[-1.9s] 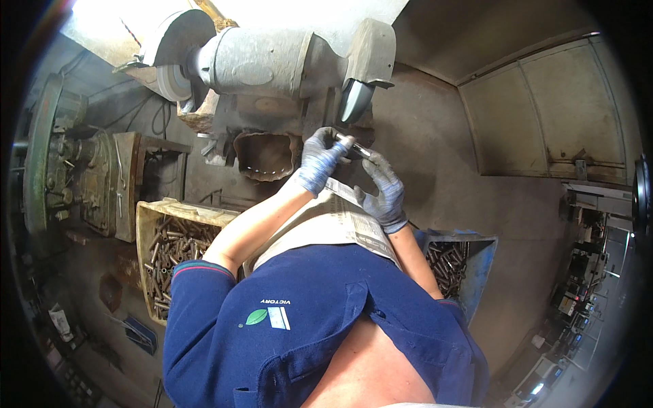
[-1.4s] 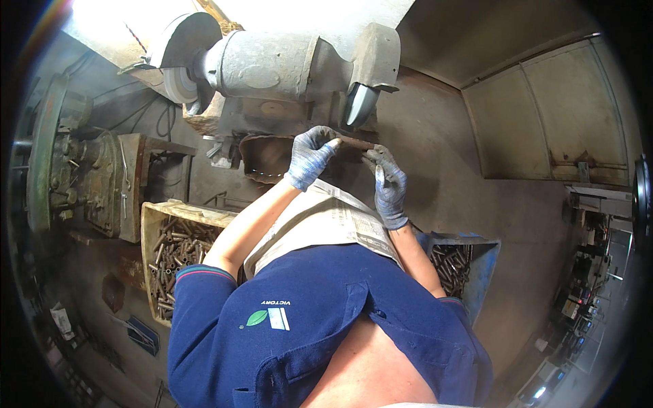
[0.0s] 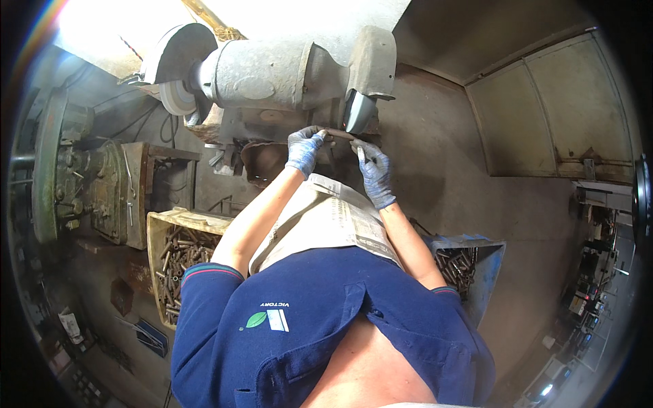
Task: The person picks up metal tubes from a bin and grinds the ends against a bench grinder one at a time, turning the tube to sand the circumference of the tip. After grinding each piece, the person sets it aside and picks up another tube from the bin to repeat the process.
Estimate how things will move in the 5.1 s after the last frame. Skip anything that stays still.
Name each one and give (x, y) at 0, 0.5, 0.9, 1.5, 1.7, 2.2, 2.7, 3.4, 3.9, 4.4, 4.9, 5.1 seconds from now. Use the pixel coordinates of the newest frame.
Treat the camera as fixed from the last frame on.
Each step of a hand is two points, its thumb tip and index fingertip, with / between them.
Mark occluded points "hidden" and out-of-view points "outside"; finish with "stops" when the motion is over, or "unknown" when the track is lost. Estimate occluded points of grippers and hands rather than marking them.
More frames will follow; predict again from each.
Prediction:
dark metal tube with holes: (341, 135) (350, 137) (336, 132) (371, 178) (386, 198) (420, 223) hidden hidden hidden hidden hidden hidden
brass-colored metal tube with holes: hidden hidden hidden hidden hidden hidden hidden hidden (248, 224) (322, 190) (339, 169) (346, 153)
left hand: (327, 131)/(329, 131) (336, 131)/(338, 133) (321, 129)/(323, 130) (351, 171)/(357, 165) (363, 188)/(369, 181) (362, 204)/(367, 193) (208, 215)/(208, 210) (210, 273)/(207, 267) (237, 232)/(234, 221) (306, 192)/(309, 183) (318, 166)/(321, 160) (327, 153)/(328, 148)
right hand: (356, 150)/(355, 145) (366, 148)/(362, 147) (354, 146)/(350, 138) (361, 218)/(380, 195) (373, 239)/(394, 217) (412, 258)/(427, 237) (459, 246)/(462, 238) (405, 192)/(404, 185) (320, 241)/(309, 227) (334, 209)/(334, 197) (352, 191)/(352, 180) (360, 179)/(360, 166)

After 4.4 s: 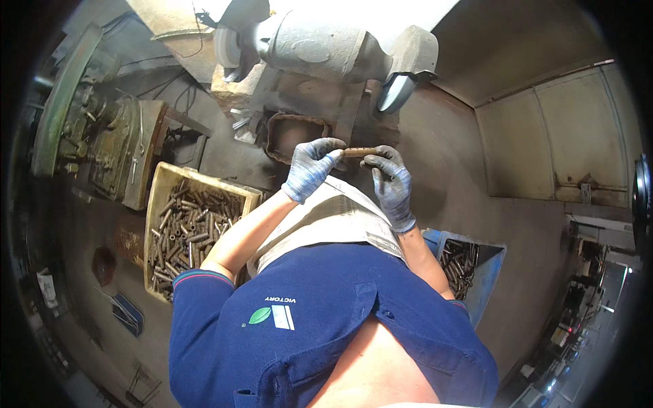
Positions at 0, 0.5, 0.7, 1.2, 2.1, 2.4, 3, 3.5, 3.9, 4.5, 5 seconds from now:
brass-colored metal tube with holes: (358, 152) (374, 138) (379, 128) (391, 125) (387, 124) (371, 117) (377, 123) (387, 125) stops
left hand: (342, 153)/(345, 146) (355, 133)/(357, 130) (362, 125)/(363, 122) (377, 121)/(379, 120) (373, 117)/(375, 118) (357, 111)/(359, 113) (354, 121)/(357, 118) (369, 112)/(367, 119) (369, 119)/(369, 118) stops
right hand: (367, 171)/(370, 159) (385, 159)/(386, 148) (390, 153)/(392, 140) (405, 140)/(402, 134) (400, 137)/(394, 135) (386, 131)/(380, 128) (387, 152)/(391, 136) (395, 154)/(400, 138) (399, 148)/(399, 136) (398, 144)/(400, 132) (397, 136)/(395, 133)

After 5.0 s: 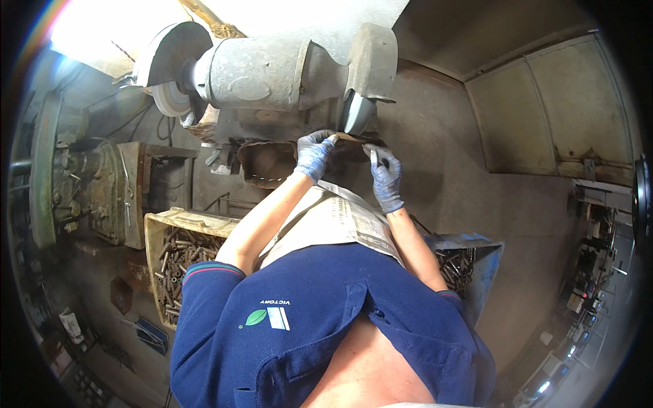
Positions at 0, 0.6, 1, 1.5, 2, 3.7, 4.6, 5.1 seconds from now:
brass-colored metal tube with holes: (353, 139) (359, 139) (337, 134) (345, 150) (373, 193) hidden hidden hidden
left hand: (338, 136)/(339, 135) (343, 133)/(344, 135) (325, 130)/(326, 132) (323, 150)/(325, 145) (352, 186)/(356, 175) (199, 270)/(193, 263) (205, 301)/(197, 296) (208, 255)/(204, 248)
right hand: (369, 152)/(367, 148) (375, 151)/(370, 152) (357, 145)/(352, 142) (360, 175)/(359, 162) (364, 237)/(382, 214) (395, 189)/(394, 181) (395, 197)/(392, 193) (351, 218)/(346, 212)

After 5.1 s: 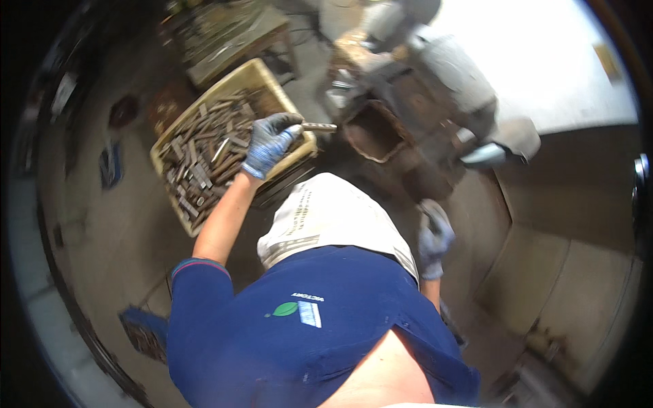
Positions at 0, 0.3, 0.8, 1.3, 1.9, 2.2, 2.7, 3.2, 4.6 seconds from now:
brown metal tube with holes: (317, 126) (420, 158) (446, 177) (449, 174) (459, 172) (461, 175) (457, 172) (449, 160) (459, 169)
left hand: (298, 129)/(301, 121) (405, 149)/(409, 144) (432, 166)/(436, 162) (440, 163)/(441, 159) (450, 161)/(452, 161) (452, 163)/(453, 163) (452, 162)/(454, 163) (441, 147)/(442, 149) (443, 156)/(446, 154)
right hand: (424, 214)/(427, 206) (415, 192)/(427, 178) (440, 194)/(448, 185) (449, 194)/(454, 186) (460, 194)/(462, 187) (460, 196)/(463, 188) (458, 191)/(459, 186) (451, 176)/(451, 176) (455, 195)/(465, 184)

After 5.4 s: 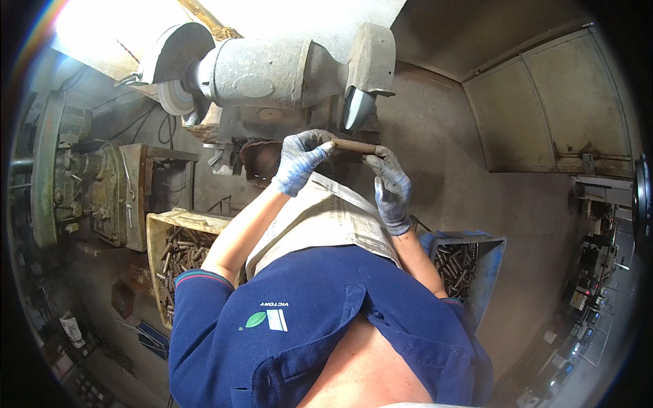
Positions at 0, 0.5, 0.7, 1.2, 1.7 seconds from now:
brown metal tube with holes: (354, 146) (358, 137) (357, 137) (352, 136) (338, 131)
left hand: (331, 143)/(333, 141) (341, 136)/(343, 135) (341, 135)/(343, 134) (336, 133)/(338, 133) (323, 128)/(324, 130)
right hand: (373, 175)/(371, 158) (374, 155)/(373, 146) (373, 152)/(371, 146) (370, 149)/(366, 144) (355, 146)/(353, 139)

